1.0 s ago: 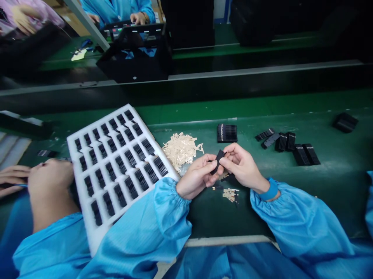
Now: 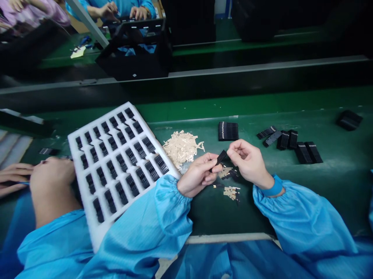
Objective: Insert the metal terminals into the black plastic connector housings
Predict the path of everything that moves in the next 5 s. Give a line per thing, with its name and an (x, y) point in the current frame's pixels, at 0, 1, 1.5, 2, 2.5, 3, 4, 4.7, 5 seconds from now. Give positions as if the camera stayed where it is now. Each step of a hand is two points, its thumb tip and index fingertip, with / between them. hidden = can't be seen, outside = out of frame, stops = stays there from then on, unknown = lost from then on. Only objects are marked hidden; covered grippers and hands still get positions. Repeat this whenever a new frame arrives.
black plastic connector housing: (221, 157) (219, 163) (222, 158) (213, 157) (216, 157) (219, 154) (256, 112) stops
black plastic connector housing: hidden hidden hidden hidden hidden hidden (239, 140) (214, 158) (211, 150)
left hand: (220, 160)/(219, 160) (222, 162)/(220, 163) (220, 159)/(218, 160) (215, 156)/(217, 156) (215, 160)/(217, 157) (213, 157)/(214, 157) (211, 151)/(215, 155) (218, 156)/(217, 153) (208, 152)/(212, 148)
right hand: (227, 150)/(230, 153) (226, 153)/(221, 159) (218, 160)/(215, 152) (222, 154)/(224, 153) (220, 156)/(225, 154) (220, 156)/(222, 153) (234, 139)/(235, 137) (221, 155)/(224, 155) (223, 152)/(225, 152)

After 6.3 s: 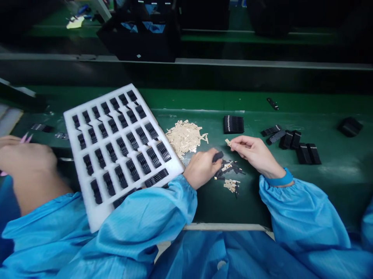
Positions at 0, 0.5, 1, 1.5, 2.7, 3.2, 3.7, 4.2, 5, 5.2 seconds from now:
black plastic connector housing: (217, 157) (216, 148) (208, 145) (207, 143) (214, 149) (216, 149) (217, 149) (219, 150) (222, 149) (223, 149)
thin terminal strip with beige backing: (228, 143) (223, 152) (220, 149) (223, 148) (223, 153) (224, 151) (224, 150) (225, 148) (229, 147) (229, 146)
left hand: (221, 160)/(220, 160) (219, 151)/(220, 151) (213, 147)/(211, 152) (213, 147)/(215, 138) (220, 150)/(218, 153) unknown
right hand: (230, 145)/(229, 148) (223, 149)/(225, 151) (222, 151)/(223, 152) (225, 151)/(225, 151) (226, 151)/(225, 154) (221, 149)/(219, 152) (231, 142)/(226, 141) (226, 147)/(228, 156) (228, 151)/(230, 151) (228, 151)/(231, 152)

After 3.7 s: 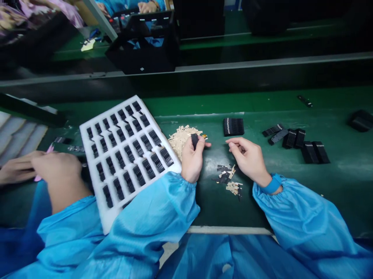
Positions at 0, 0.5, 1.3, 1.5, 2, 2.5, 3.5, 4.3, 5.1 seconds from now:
right hand: (230, 144)/(226, 143) (226, 149)/(228, 158) (228, 153)/(231, 153) (228, 153)/(232, 154) (229, 155)/(230, 155) (228, 155)/(230, 155) (228, 154)/(231, 155) (227, 154)/(229, 155) (227, 154)/(226, 152)

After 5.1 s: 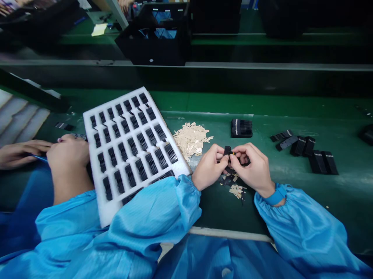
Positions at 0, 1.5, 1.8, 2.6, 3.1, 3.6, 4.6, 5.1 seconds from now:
black plastic connector housing: (227, 152) (232, 153) (232, 153) (237, 151) (240, 154) (238, 154) (239, 159) (240, 160)
left hand: (229, 156)/(226, 157) (234, 156)/(230, 157) (233, 156)/(231, 157) (232, 152)/(226, 157) (233, 154)/(226, 158) (232, 154)/(225, 159) (236, 158)/(230, 161) (236, 159)/(231, 163)
right hand: (234, 156)/(233, 154) (233, 152)/(237, 154) (232, 152)/(236, 153) (240, 151)/(241, 148) (240, 148)/(242, 152) (239, 147)/(241, 151) (234, 153)/(228, 156) (237, 153)/(230, 157)

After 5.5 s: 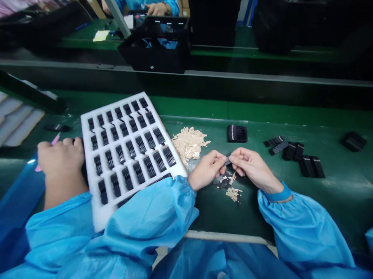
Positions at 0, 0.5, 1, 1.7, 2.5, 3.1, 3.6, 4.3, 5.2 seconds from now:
black plastic connector housing: (227, 160) (290, 113) stops
black plastic connector housing: hidden (245, 140) (229, 155) (216, 148) (221, 156) (219, 155) (219, 156) (206, 146) (218, 155)
thin terminal strip with beige backing: hidden hidden hidden (227, 162) (231, 157) (227, 159) (226, 160) (231, 149) (226, 160)
left hand: (228, 154)/(224, 161) (223, 150)/(228, 157) (226, 160)/(229, 156) (219, 151)/(219, 150) (224, 159)/(225, 157) (222, 158)/(221, 161) (221, 160)/(220, 163) (215, 148)/(211, 156) (223, 159)/(223, 158)
right hand: (232, 152)/(232, 155) (240, 141)/(239, 138) (233, 155)/(229, 153) (230, 163)/(231, 164) (231, 153)/(230, 156) (227, 155)/(226, 155) (227, 157)/(226, 157) (233, 151)/(233, 152) (228, 157)/(227, 160)

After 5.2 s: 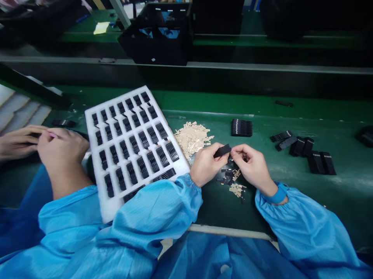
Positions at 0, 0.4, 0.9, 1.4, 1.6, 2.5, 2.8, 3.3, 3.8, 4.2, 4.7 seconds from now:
black plastic connector housing: (222, 150) (202, 137) (215, 144) (230, 157) (217, 145) (231, 148) stops
thin terminal strip with beige backing: (230, 156) (211, 136) (224, 148) (236, 152) hidden hidden hidden hidden hidden hidden hidden
left hand: (227, 155)/(227, 153) (211, 137)/(210, 138) (224, 147)/(221, 149) (229, 157)/(230, 151) (227, 151)/(223, 142) (232, 157)/(234, 151) stops
right hand: (232, 153)/(231, 155) (234, 149)/(231, 149) (237, 144)/(235, 149) (237, 150)/(238, 158) (274, 133)/(270, 140) (236, 150)/(237, 152) stops

